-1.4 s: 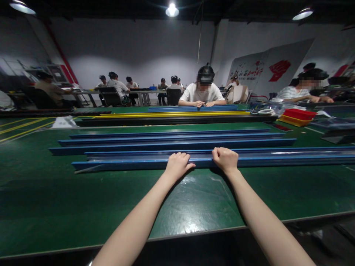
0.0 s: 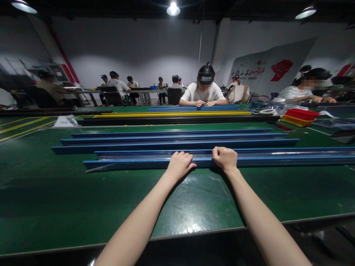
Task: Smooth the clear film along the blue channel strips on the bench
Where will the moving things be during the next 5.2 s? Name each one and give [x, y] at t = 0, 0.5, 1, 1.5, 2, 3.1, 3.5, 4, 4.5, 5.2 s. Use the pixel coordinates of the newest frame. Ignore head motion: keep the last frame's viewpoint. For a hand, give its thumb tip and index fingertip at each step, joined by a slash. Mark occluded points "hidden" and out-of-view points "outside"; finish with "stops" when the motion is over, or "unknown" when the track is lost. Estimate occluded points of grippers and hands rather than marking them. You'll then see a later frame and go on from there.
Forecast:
blue channel strip with clear film: [237, 158] [238, 158] [238, 158] [238, 158] [238, 158] [238, 158] [238, 158] [236, 158] [231, 158] [225, 157]
left hand: [196, 166]/[190, 162] [196, 165]/[190, 163] [196, 165]/[190, 162] [197, 165]/[189, 160] [196, 164]/[189, 160] [196, 165]/[190, 159] [187, 164]/[183, 161] [186, 163]/[180, 161] [178, 164]/[175, 162] [160, 163]/[159, 161]
right hand: [216, 148]/[216, 154] [215, 148]/[215, 155] [215, 148]/[215, 154] [215, 148]/[215, 154] [215, 148]/[215, 155] [202, 155]/[203, 157] [197, 162]/[201, 163] [197, 162]/[201, 163] [194, 162]/[201, 163] [179, 163]/[187, 164]

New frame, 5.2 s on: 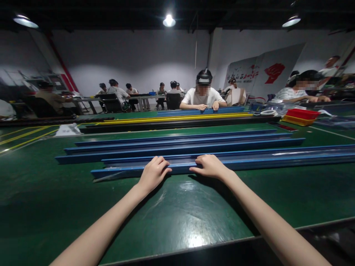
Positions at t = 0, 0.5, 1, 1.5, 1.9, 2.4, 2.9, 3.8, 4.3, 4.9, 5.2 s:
right hand: [191, 169]/[198, 169] [183, 169]/[189, 169] [184, 170]/[191, 171] [185, 171]/[187, 169] stops

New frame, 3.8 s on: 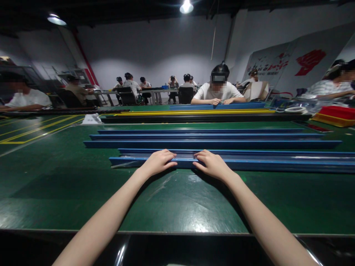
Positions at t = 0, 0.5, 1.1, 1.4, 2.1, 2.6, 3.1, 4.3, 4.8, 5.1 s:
blue channel strip with clear film: [252, 161] [253, 161] [252, 161] [252, 161] [253, 161] [253, 161] [253, 161] [258, 161] stops
left hand: [177, 164]/[177, 159] [177, 164]/[177, 160] [177, 164]/[177, 160] [177, 164]/[175, 161] [177, 164]/[166, 160] stops
right hand: [194, 163]/[194, 161] [194, 163]/[194, 161] [194, 163]/[194, 161] [194, 163]/[195, 161] [195, 163]/[199, 164] [195, 163]/[198, 164] [195, 163]/[198, 164] [201, 161]/[206, 164] [206, 161]/[211, 164] [206, 161]/[211, 164]

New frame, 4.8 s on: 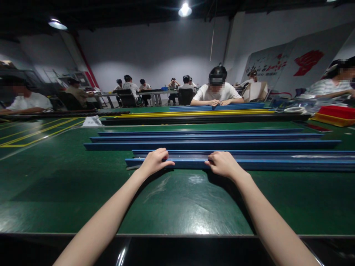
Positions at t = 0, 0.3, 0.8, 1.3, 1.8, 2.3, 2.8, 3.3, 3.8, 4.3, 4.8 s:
left hand: [175, 164]/[166, 162] [175, 163]/[164, 162] [175, 163]/[165, 162] [174, 163]/[167, 161] [174, 163]/[166, 161] [174, 163]/[165, 161] [174, 163]/[164, 161] [174, 163]/[164, 161] [173, 162]/[164, 161] [172, 162]/[164, 161] [165, 163]/[158, 160]
right hand: [207, 161]/[211, 165] [206, 161]/[211, 165] [193, 164]/[197, 161] [196, 162]/[202, 163] [201, 161]/[206, 162] stops

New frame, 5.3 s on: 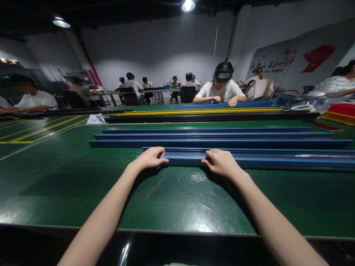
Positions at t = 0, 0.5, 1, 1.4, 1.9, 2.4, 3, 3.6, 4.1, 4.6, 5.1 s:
left hand: [168, 160]/[161, 159] [168, 160]/[162, 159] [170, 160]/[162, 159] [169, 160]/[162, 159] [168, 160]/[162, 159] [164, 160]/[161, 159] [164, 160]/[161, 159] [166, 159]/[162, 159] [163, 160]/[160, 159] [162, 160]/[160, 159] [159, 160]/[160, 159]

